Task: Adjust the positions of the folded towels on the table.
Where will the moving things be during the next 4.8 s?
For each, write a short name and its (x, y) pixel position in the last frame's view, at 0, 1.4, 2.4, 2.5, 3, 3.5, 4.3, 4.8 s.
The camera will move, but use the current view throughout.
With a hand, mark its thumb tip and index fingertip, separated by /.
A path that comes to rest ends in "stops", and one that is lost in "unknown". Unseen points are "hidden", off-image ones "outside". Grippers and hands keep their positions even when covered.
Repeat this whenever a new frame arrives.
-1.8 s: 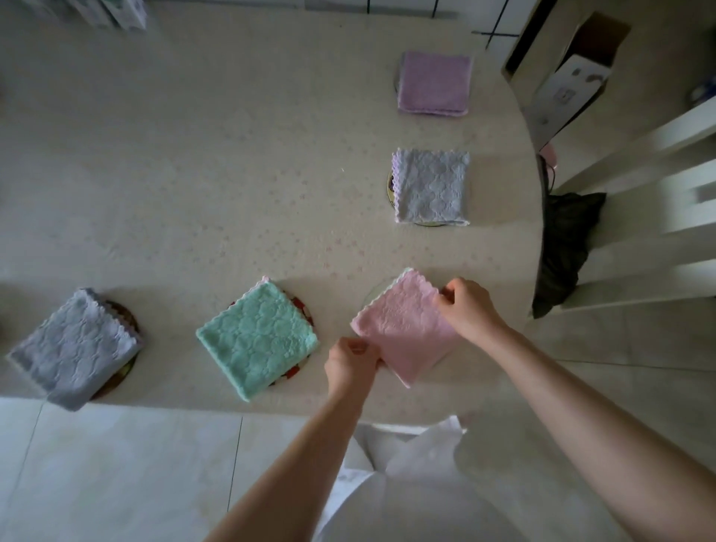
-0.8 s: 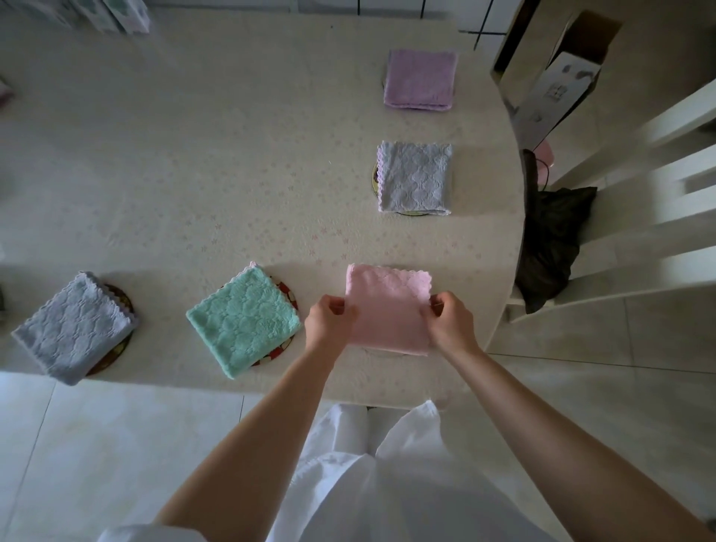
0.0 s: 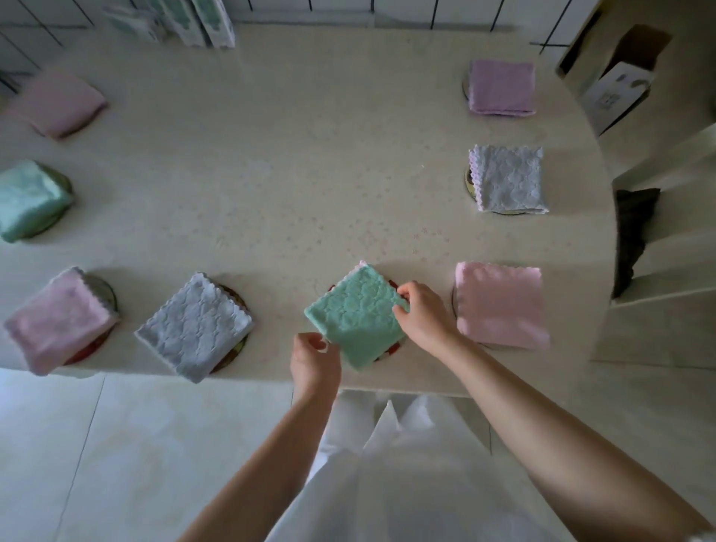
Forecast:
mint green folded towel: (358, 315) (366, 314) (382, 314) stops
left hand: (330, 346)/(323, 339) (325, 311)/(323, 305) (198, 337)/(195, 332) (183, 344)/(179, 340) (162, 362)/(163, 364) (165, 343)/(168, 345) (154, 325)/(140, 325) (36, 340)/(37, 336)
right hand: (396, 304)/(402, 290) (397, 316)/(399, 314) (279, 302)/(280, 292) (255, 305)/(258, 295) (220, 297)/(235, 295) (223, 301)/(226, 311) (232, 322)/(243, 321) (136, 302)/(142, 293)

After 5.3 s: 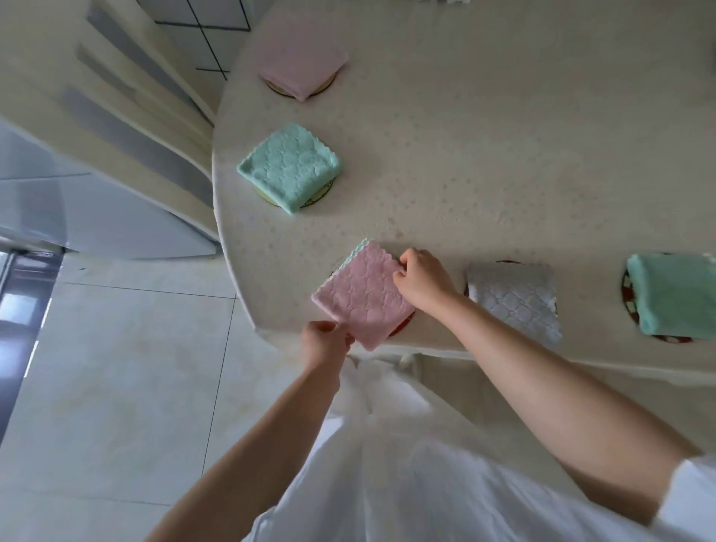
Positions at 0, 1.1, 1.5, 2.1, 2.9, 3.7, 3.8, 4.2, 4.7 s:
pink quilted folded towel: (366, 294) (372, 293) (372, 296) (375, 306) stops
left hand: (346, 328)/(351, 332) (338, 286)/(335, 283) (328, 301)/(324, 295) (267, 208)/(265, 204) (279, 189)/(276, 191) (257, 162)/(255, 163) (257, 164)/(254, 166) (244, 156)/(240, 152) (274, 92)/(275, 90)
right hand: (399, 268)/(405, 265) (405, 291)/(414, 294) (414, 276)/(422, 280) (347, 179)/(351, 178) (309, 144)/(326, 152) (313, 171)/(319, 172) (314, 173)/(320, 175) (324, 169)/(330, 172) (342, 70)/(344, 70)

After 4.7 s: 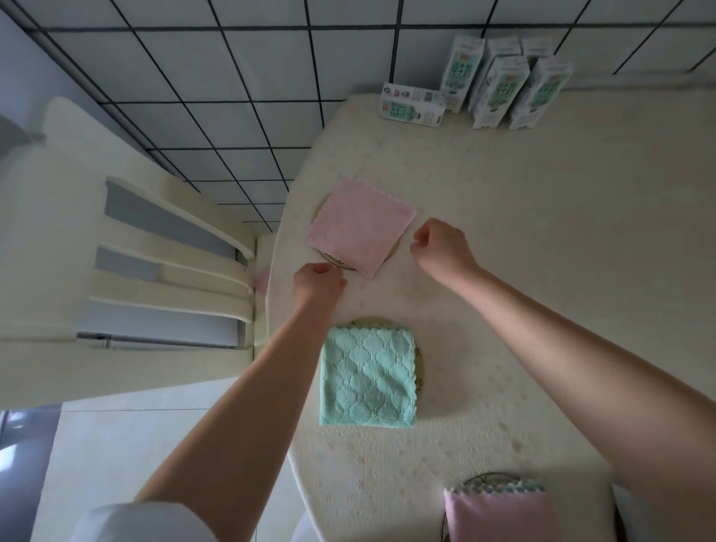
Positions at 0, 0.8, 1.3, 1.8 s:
left hand: (338, 275)/(338, 272) (353, 256)/(349, 259) (331, 213)/(320, 201) (321, 223)/(309, 219)
right hand: (418, 243)/(418, 238) (376, 200)/(391, 213) (390, 213)/(401, 204) (391, 231)/(396, 226)

